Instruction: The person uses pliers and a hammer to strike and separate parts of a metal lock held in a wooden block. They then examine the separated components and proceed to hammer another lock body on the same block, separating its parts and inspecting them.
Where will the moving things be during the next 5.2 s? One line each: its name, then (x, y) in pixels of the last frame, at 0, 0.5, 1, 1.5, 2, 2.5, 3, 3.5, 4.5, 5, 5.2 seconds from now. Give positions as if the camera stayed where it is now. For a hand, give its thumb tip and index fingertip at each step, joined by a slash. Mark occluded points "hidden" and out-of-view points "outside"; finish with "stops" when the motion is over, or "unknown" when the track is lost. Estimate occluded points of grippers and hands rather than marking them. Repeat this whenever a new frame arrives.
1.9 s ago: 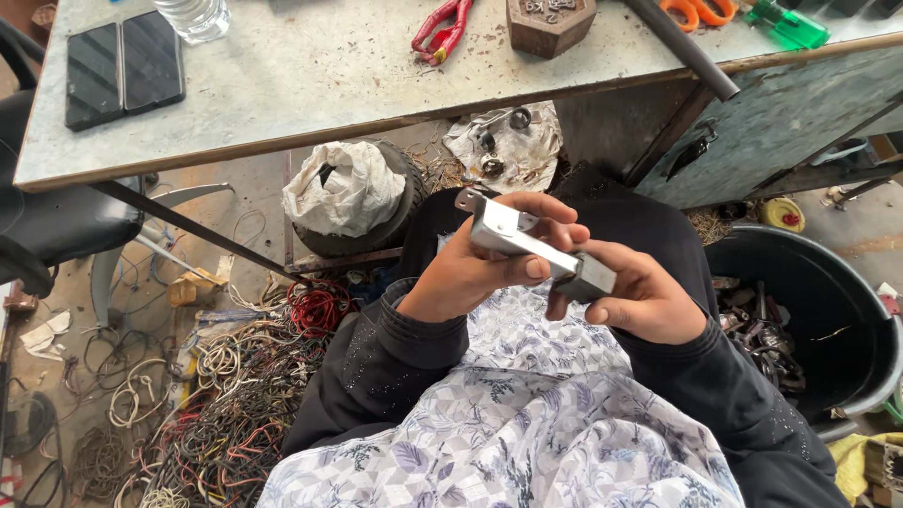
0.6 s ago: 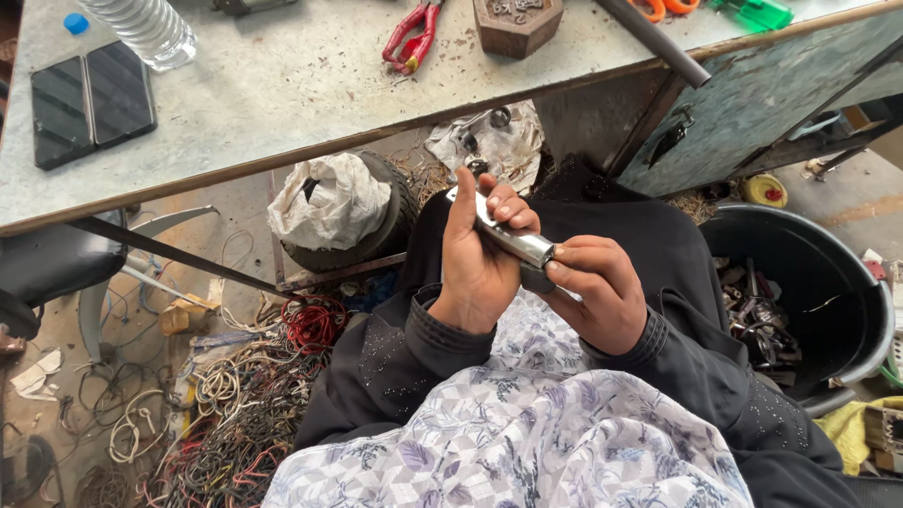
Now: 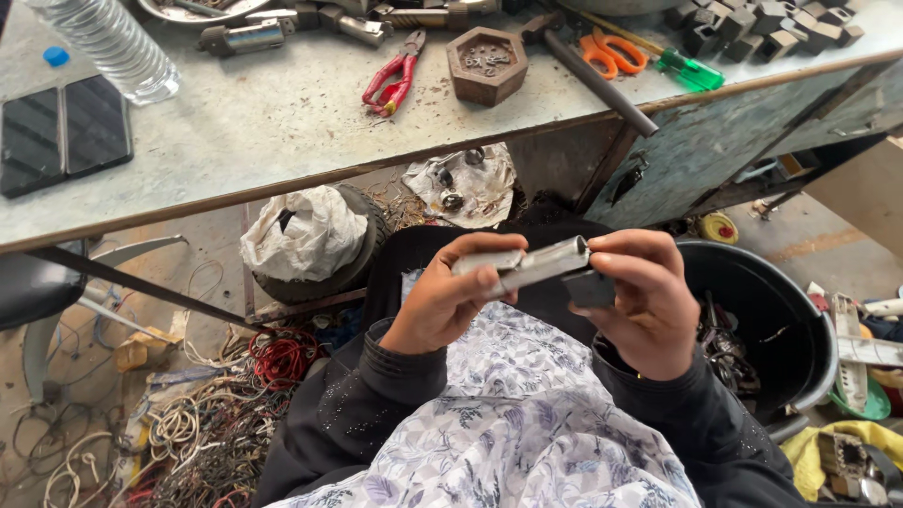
silver metal lock body: (525, 264) (533, 284) (540, 300) (535, 270) (512, 259) (515, 259) (535, 290) (527, 255) (532, 236) (533, 251) (536, 245)
small dark square cap: (590, 289) (587, 266) (635, 256) (610, 310) hidden hidden hidden hidden (596, 263) (616, 261) (626, 260)
left hand: (497, 274)/(519, 243) (542, 286)/(563, 287) (551, 296)/(576, 277) (544, 269)/(562, 247) (505, 249)/(537, 228) (511, 248)/(536, 225) (534, 249)/(572, 226) (483, 231)/(537, 207) (486, 228)/(543, 214) (487, 248)/(533, 233) (511, 270)/(537, 236)
right hand: (575, 303)/(600, 256) (573, 293)/(597, 247) (612, 285)/(663, 245) (574, 322)/(570, 283) (531, 286)/(534, 268) (537, 288)/(544, 267) (571, 267)/(565, 238) (563, 222)/(551, 221) (593, 233)/(592, 238) (586, 246)/(596, 244) (583, 246)/(594, 221)

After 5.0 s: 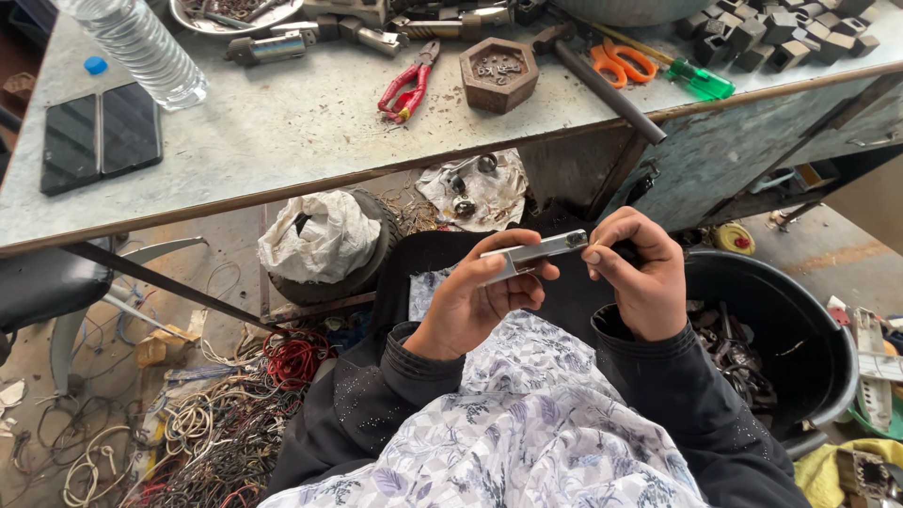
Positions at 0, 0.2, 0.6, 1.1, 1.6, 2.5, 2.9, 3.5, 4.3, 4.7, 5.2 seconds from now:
silver metal lock body: (536, 254) (539, 249) (558, 262) (556, 264) (533, 245) (563, 268) (558, 271) (558, 272) hidden hidden hidden
small dark square cap: (617, 263) (626, 262) (630, 270) (604, 246) (583, 228) (626, 260) (620, 260) (616, 231) hidden hidden hidden
left hand: (492, 251)/(536, 237) (515, 272)/(541, 240) (561, 312)/(561, 226) (556, 308)/(557, 231) (535, 286)/(535, 220) (566, 298)/(576, 246) (562, 297)/(570, 248) (485, 238)/(488, 206) (397, 159)/(397, 139) (406, 55)/(400, 35) (410, 45)/(403, 19)
right hand: (587, 249)/(597, 247) (584, 249)/(594, 225) (597, 247)/(603, 222) (624, 237)/(612, 226) (620, 205)/(576, 201) (602, 258)/(594, 231) (598, 258)/(589, 233) (585, 240)/(581, 228) outside (591, 97)/(596, 68) (586, 92)/(592, 61)

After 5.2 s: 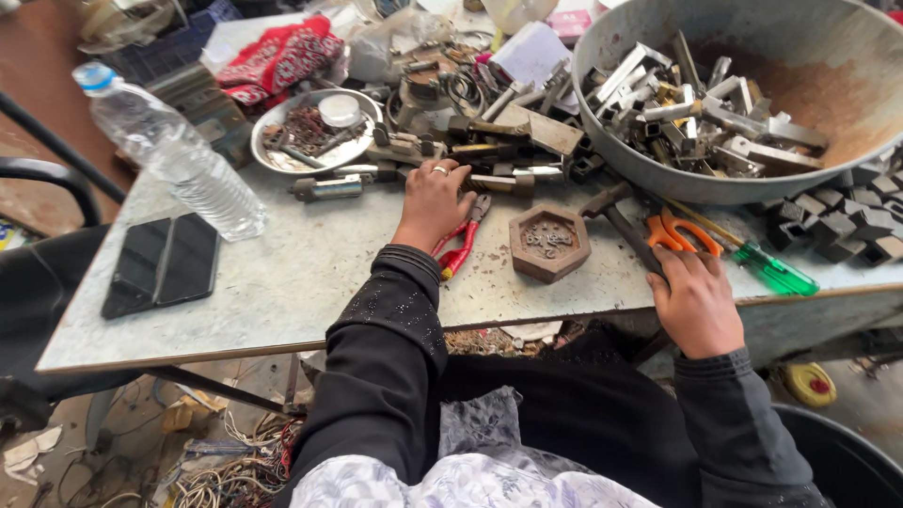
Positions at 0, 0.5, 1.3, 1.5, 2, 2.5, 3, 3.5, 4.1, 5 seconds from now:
brass striped lock body with dark cap: (497, 182) (497, 182) (516, 181) (509, 187) (564, 436) (545, 504) outside outside (557, 507) outside
left hand: (467, 194)/(463, 170) (476, 187)/(471, 173) (504, 216)/(502, 208) (494, 214)/(491, 191) (545, 428)/(535, 392) (489, 501)/(506, 465) outside outside/(541, 506) outside/(528, 476) outside
right hand: (650, 276)/(658, 246) (651, 280)/(662, 247) (651, 281)/(663, 247) (652, 281)/(664, 247) (598, 476)/(599, 395) outside outside outside outside outside

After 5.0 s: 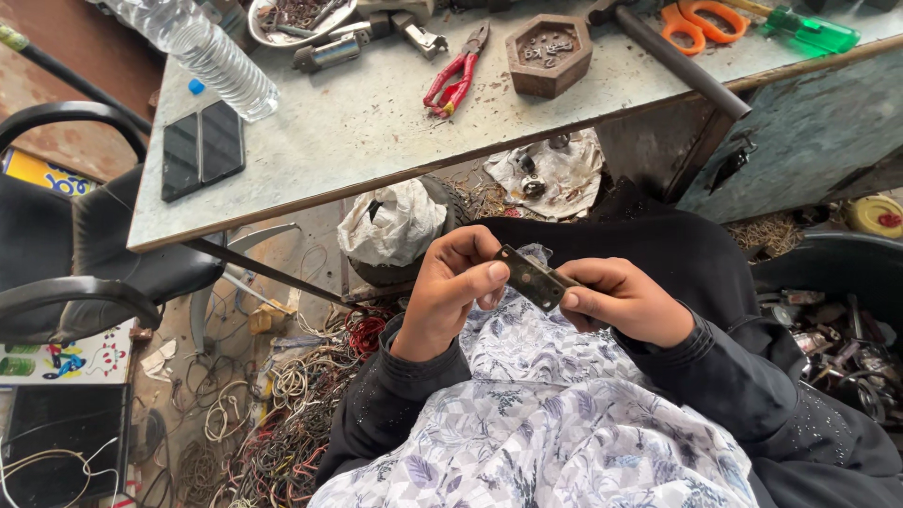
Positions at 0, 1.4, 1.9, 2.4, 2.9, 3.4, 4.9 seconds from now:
brass striped lock body with dark cap: (543, 282) (627, 138) (618, 147) (528, 216) (576, 198) (705, 138) (649, 163)
left hand: (498, 264)/(491, 274) (454, 219)/(465, 197) (477, 215)/(488, 202) (416, 204)/(427, 193) (599, 313)/(600, 308) (535, 284)/(531, 278) (535, 264)/(533, 263)
right hand: (566, 297)/(547, 301) (610, 195)/(637, 134) (614, 192)/(629, 144) (546, 241)/(536, 215) (599, 228)/(586, 189) (681, 154)/(682, 150) (645, 158)/(644, 158)

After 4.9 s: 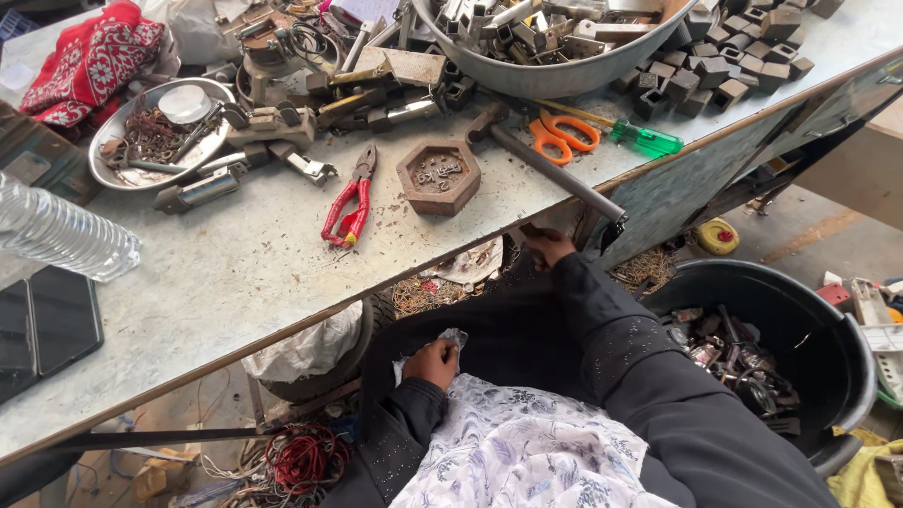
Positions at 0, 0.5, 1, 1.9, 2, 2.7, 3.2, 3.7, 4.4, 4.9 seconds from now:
brass striped lock body with dark cap: (536, 234) hidden hidden (513, 313) (512, 308) (532, 315) (524, 345) (511, 346) (500, 343) (503, 351)
left hand: (456, 348)/(453, 346) (455, 349)/(452, 346) (453, 347)/(451, 345) (490, 339)/(492, 322) (502, 341)/(503, 324) (484, 347)/(481, 313) (469, 354)/(476, 319) (490, 372)/(483, 323) (486, 363)/(470, 329) (484, 371)/(454, 323)
right hand: (532, 231)/(531, 230) (554, 187)/(552, 191) (558, 205)/(556, 207) (528, 317)/(518, 288) (525, 310)/(519, 275) (569, 296)/(554, 289) (561, 331)/(538, 348) (541, 346)/(522, 352) (522, 346)/(506, 341) (515, 367)/(514, 337)

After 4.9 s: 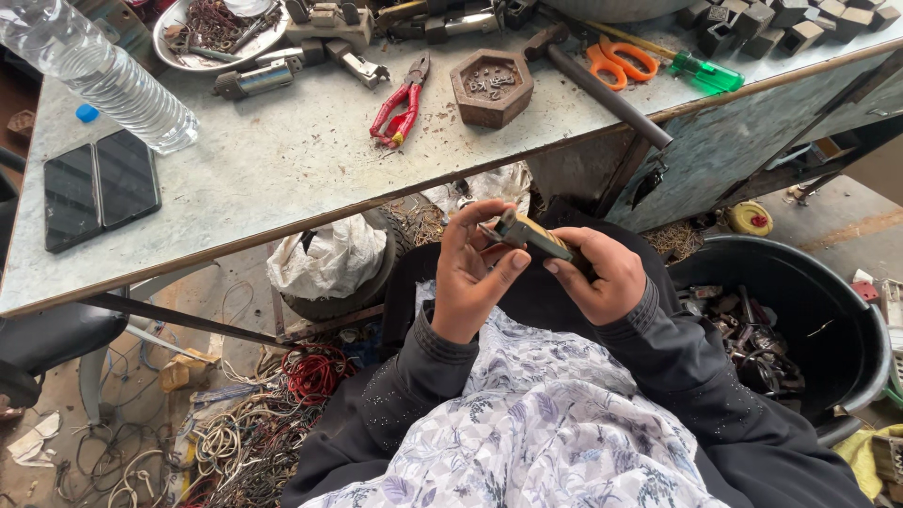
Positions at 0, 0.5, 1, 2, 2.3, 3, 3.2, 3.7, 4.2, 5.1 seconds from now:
brass striped lock body with dark cap: (542, 243) (537, 250) (538, 255) hidden hidden hidden (569, 188) (513, 230) (529, 264) (554, 194)
left hand: (522, 255)/(499, 206) (506, 251)/(497, 196) (511, 254)/(505, 209) (370, 152)/(337, 127) (363, 152)/(342, 133) (350, 156)/(343, 151) (351, 154)/(346, 151) (370, 189)/(363, 184) (504, 279)/(506, 244) (331, 143)/(318, 137)
right hand: (549, 264)/(552, 234) (549, 287)/(542, 244) (560, 275)/(539, 252) (559, 145)/(576, 125) (557, 97)/(577, 77) (561, 182)/(582, 164) (554, 202)/(574, 182) (536, 250)/(530, 228) (541, 275)/(549, 239) (546, 212)/(559, 173)

